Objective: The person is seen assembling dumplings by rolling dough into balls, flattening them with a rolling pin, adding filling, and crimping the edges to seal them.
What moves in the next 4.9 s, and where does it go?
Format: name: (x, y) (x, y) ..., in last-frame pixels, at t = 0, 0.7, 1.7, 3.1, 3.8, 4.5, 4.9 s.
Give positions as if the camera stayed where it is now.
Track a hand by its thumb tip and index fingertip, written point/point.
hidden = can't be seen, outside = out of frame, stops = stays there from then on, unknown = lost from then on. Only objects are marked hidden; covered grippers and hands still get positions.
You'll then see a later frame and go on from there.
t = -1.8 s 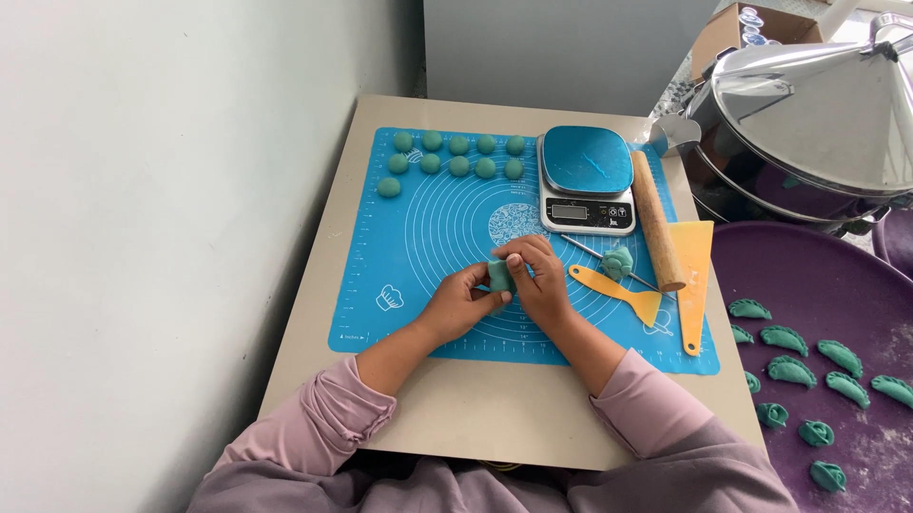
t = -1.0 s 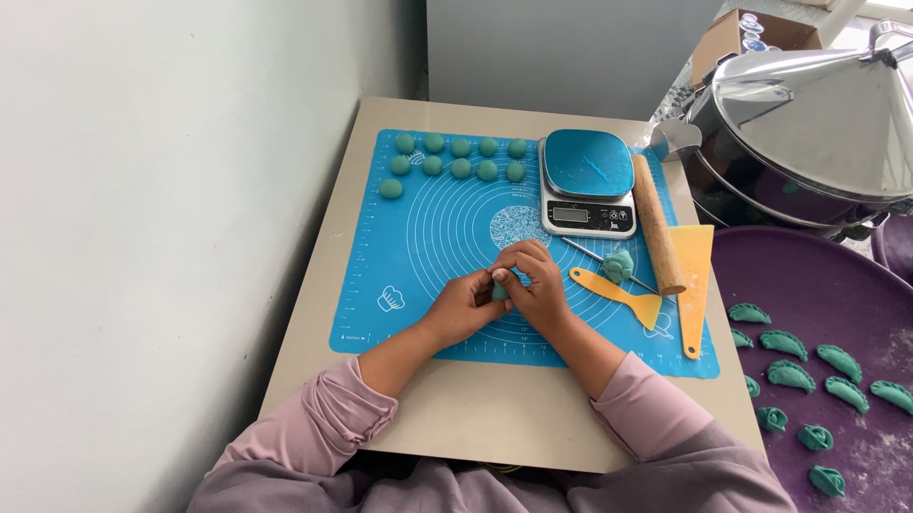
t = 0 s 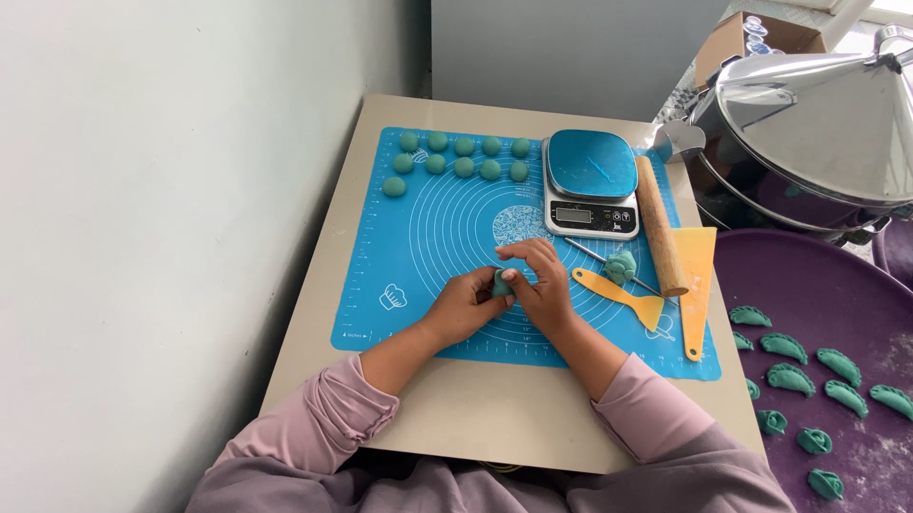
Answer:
teal dough dumpling: (502, 282) (502, 284) (481, 257) (484, 265) (487, 261) (499, 254) (503, 248)
left hand: (511, 297)/(511, 287) (510, 299)/(511, 284) (491, 263)/(489, 247) (493, 261)/(496, 253) (487, 257)/(483, 237) (480, 251)/(478, 263) (481, 255)/(474, 230)
right hand: (504, 268)/(496, 254) (499, 266)/(497, 267) (501, 256)/(491, 241) (484, 275)/(483, 271) (490, 270)/(491, 265) (499, 259)/(498, 258) (504, 253)/(503, 256)

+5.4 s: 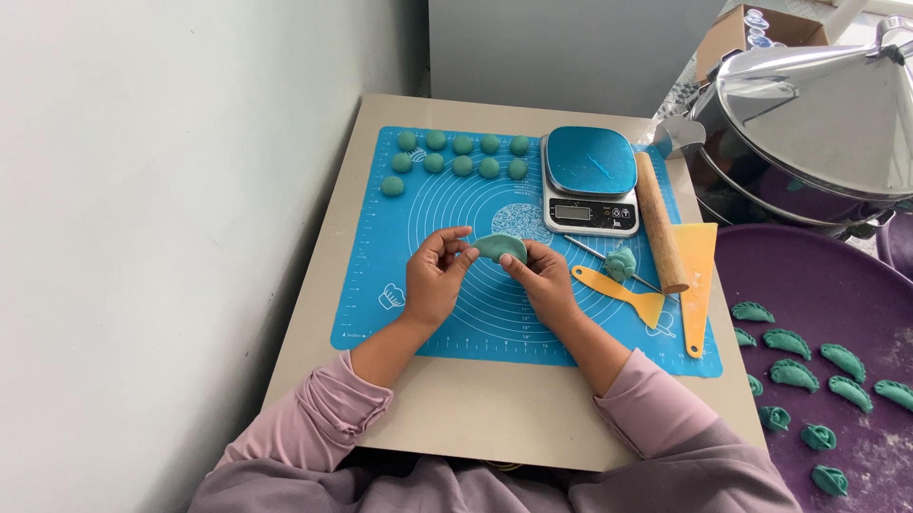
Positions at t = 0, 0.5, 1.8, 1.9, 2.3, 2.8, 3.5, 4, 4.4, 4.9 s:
teal dough dumpling: (501, 249) (499, 254) (492, 254) (494, 254) (498, 251) (497, 251) (492, 261) (493, 266) (486, 267) (495, 265)
left hand: (474, 250)/(471, 229) (476, 249)/(477, 247) (484, 255)/(474, 223) (485, 254)/(483, 231) (477, 247)/(480, 282) (483, 252)/(481, 282) (485, 254)/(493, 274) (487, 254)/(499, 246) (493, 260)/(488, 236) (485, 256)/(494, 247)
right hand: (500, 253)/(500, 254) (497, 258)/(496, 256) (493, 264)/(494, 253) (495, 263)/(497, 252) (501, 257)/(500, 248) (502, 256)/(500, 249) (492, 267)/(492, 259) (488, 272)/(492, 256) (487, 274)/(491, 262) (492, 268)/(497, 257)

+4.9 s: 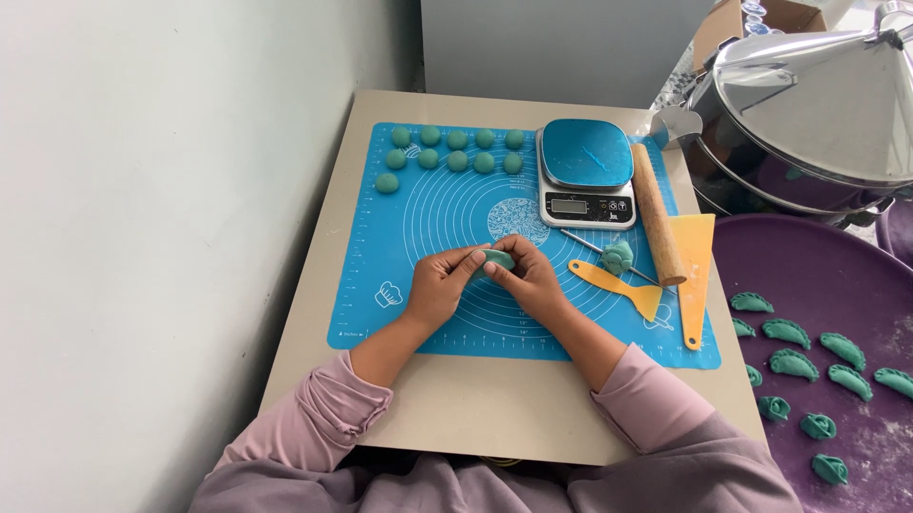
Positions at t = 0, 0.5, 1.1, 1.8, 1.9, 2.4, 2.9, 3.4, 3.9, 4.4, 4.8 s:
left hand: (480, 251)/(488, 242) (500, 278)/(493, 246) (495, 270)/(490, 240) (490, 269)/(485, 247) (492, 269)/(487, 247) (495, 276)/(489, 246) (492, 269)/(487, 248) (494, 271)/(488, 249) (488, 264)/(477, 246) (495, 280)/(491, 256) (483, 254)/(487, 248)

